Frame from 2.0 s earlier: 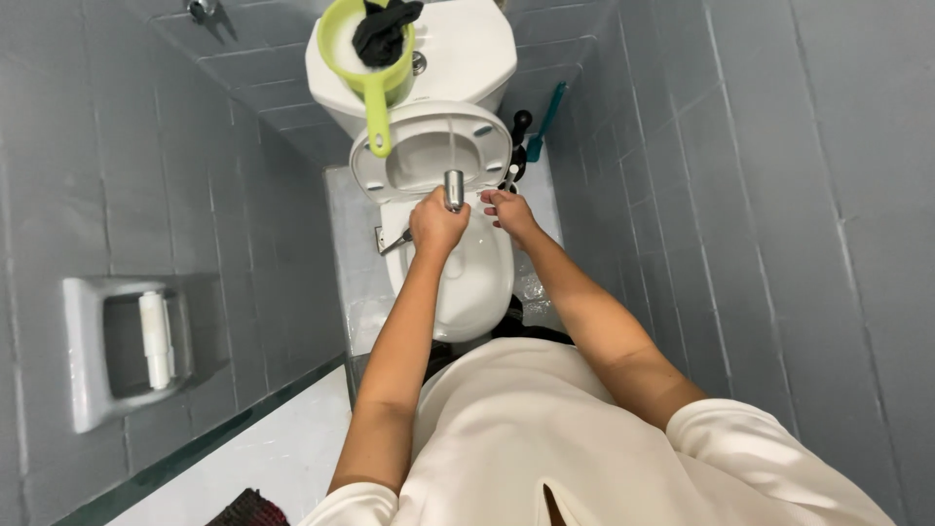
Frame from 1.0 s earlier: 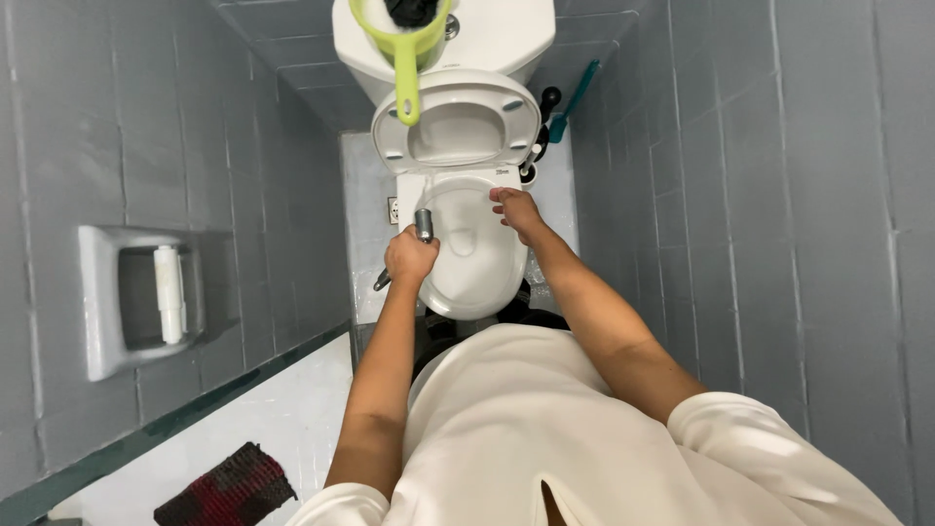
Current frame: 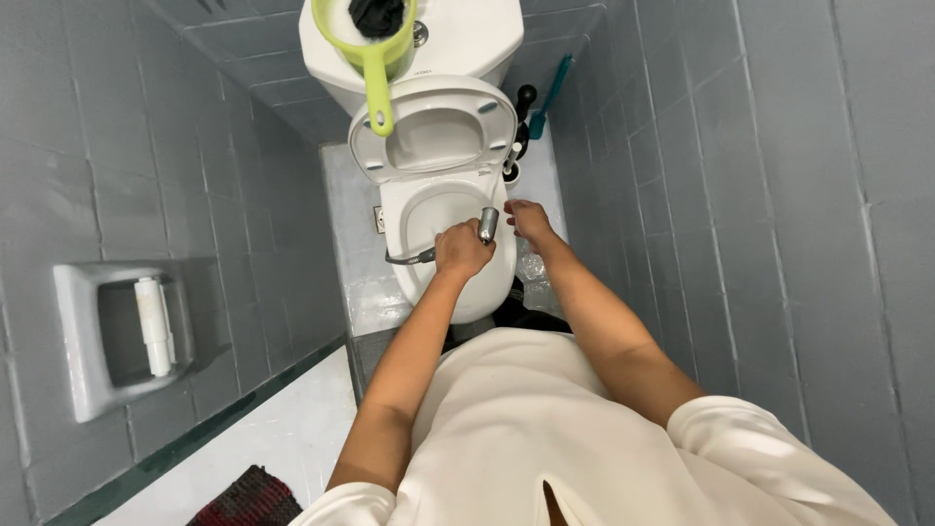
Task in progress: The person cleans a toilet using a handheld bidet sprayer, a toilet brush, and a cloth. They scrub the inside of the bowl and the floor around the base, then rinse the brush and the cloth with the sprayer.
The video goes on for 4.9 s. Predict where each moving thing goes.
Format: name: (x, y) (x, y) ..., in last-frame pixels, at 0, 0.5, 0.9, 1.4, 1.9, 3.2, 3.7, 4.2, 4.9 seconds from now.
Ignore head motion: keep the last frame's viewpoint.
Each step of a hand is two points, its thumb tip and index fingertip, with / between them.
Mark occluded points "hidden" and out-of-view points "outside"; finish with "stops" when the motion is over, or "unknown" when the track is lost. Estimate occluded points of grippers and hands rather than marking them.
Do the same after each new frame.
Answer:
chrome bidet sprayer with hose: (486, 226) (459, 179) (392, 182) (363, 214) (407, 178) (413, 171) (399, 163) (403, 208) (389, 275)
white toilet seat ring: (434, 134) (434, 134) (434, 134) (434, 134) (434, 134) (434, 134) (417, 123) (416, 153) (420, 214)
left hand: (491, 242)/(480, 240) (470, 194)/(452, 194) (404, 195)/(393, 198) (377, 225)/(370, 230) (417, 191)/(405, 194) (422, 187)/(412, 190) (410, 177)/(399, 180) (415, 219)/(403, 221) (397, 291)/(391, 291)
right hand: (513, 202)/(504, 204) (489, 168)/(478, 167) (453, 166)/(442, 166) (440, 179)/(430, 181) (454, 167)/(444, 168) (454, 141)/(452, 138) (419, 94)/(423, 94) (428, 133)/(437, 148) (459, 234)/(493, 237)

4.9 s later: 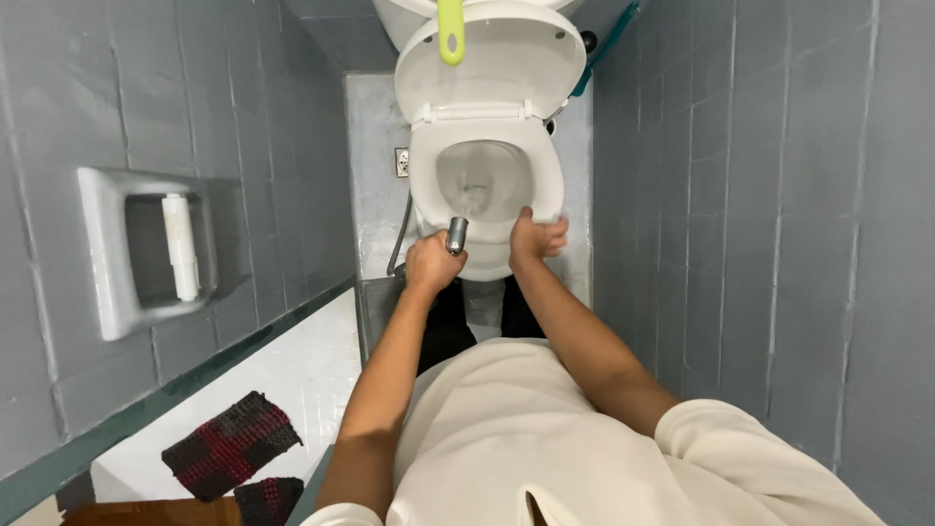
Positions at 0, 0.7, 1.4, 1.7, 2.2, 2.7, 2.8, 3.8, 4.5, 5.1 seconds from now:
chrome bidet sprayer with hose: (456, 237) (411, 249) (441, 293) (484, 300) (511, 257) (485, 233) (473, 229) (424, 190) (468, 183) (512, 199)
white toilet seat ring: (485, 178) (486, 230) stops
left hand: (461, 255)/(453, 254) (418, 268)/(410, 265) (437, 311)/(430, 304) (477, 318)/(472, 309) (513, 280)/(505, 271) (490, 253)/(482, 246) (480, 244)/(471, 240) (438, 200)/(429, 204) (477, 197)/(464, 199) (516, 218)/(504, 212)
right hand: (526, 208)/(560, 217) (454, 211)/(450, 198) (494, 242)/(494, 235) (540, 254)/(540, 250) (575, 267)/(577, 260) (556, 235)/(564, 225) (553, 230)/(559, 220) (509, 207)/(510, 189) (533, 171)/(531, 149) (558, 177)/(559, 159)

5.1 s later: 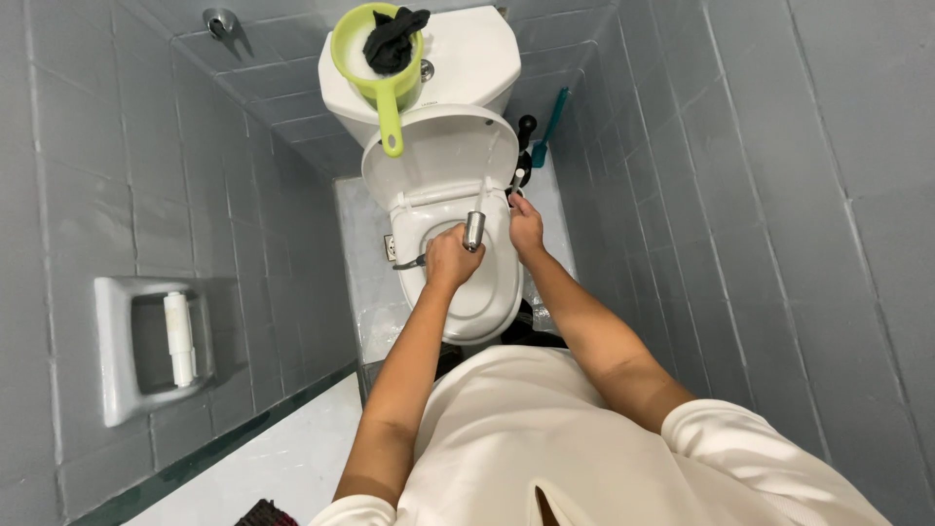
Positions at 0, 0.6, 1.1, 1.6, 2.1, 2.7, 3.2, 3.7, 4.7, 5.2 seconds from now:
chrome bidet sprayer with hose: (473, 232) (417, 240) (447, 237) (468, 233) (485, 241) (439, 254) (399, 259) (464, 232) (440, 229) (406, 249)
left hand: (480, 248)/(469, 245) (429, 253)/(420, 255) (457, 249)/(447, 250) (475, 248)/(465, 247) (490, 260)/(480, 258) (448, 271)/(440, 269) (412, 269)/(405, 272) (474, 241)/(462, 243) (450, 240)/(438, 241) (419, 254)/(407, 262)
right hand: (513, 209)/(511, 194) (499, 219)/(497, 210) (495, 218)/(494, 215) (505, 223)/(505, 220) (522, 213)/(515, 208) (485, 221)/(482, 217) (465, 228)/(466, 227) (490, 195)/(482, 186) (485, 193)/(475, 186) (447, 220)/(437, 215)

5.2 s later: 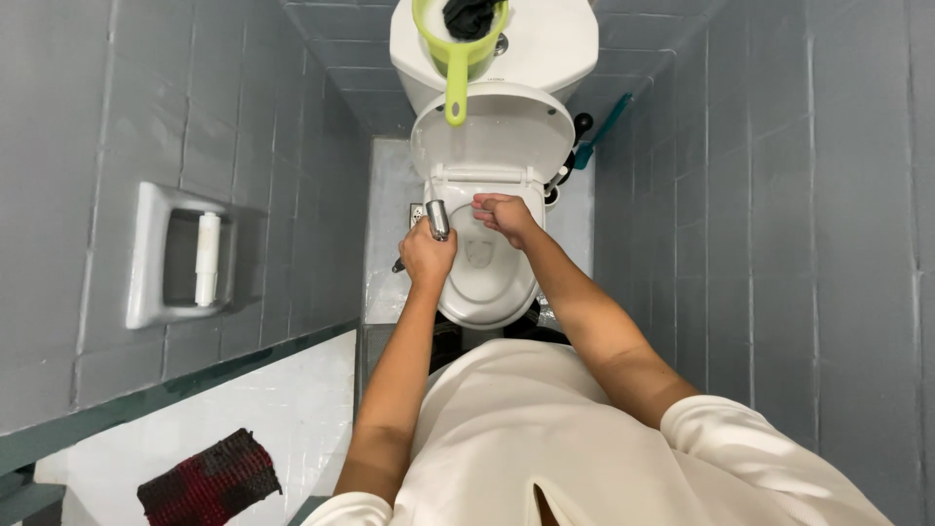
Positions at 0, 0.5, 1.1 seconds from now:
chrome bidet sprayer with hose: (438, 222) (441, 217) (424, 247)
left hand: (450, 229)/(437, 235) (453, 225)/(440, 228) (432, 264)/(424, 261)

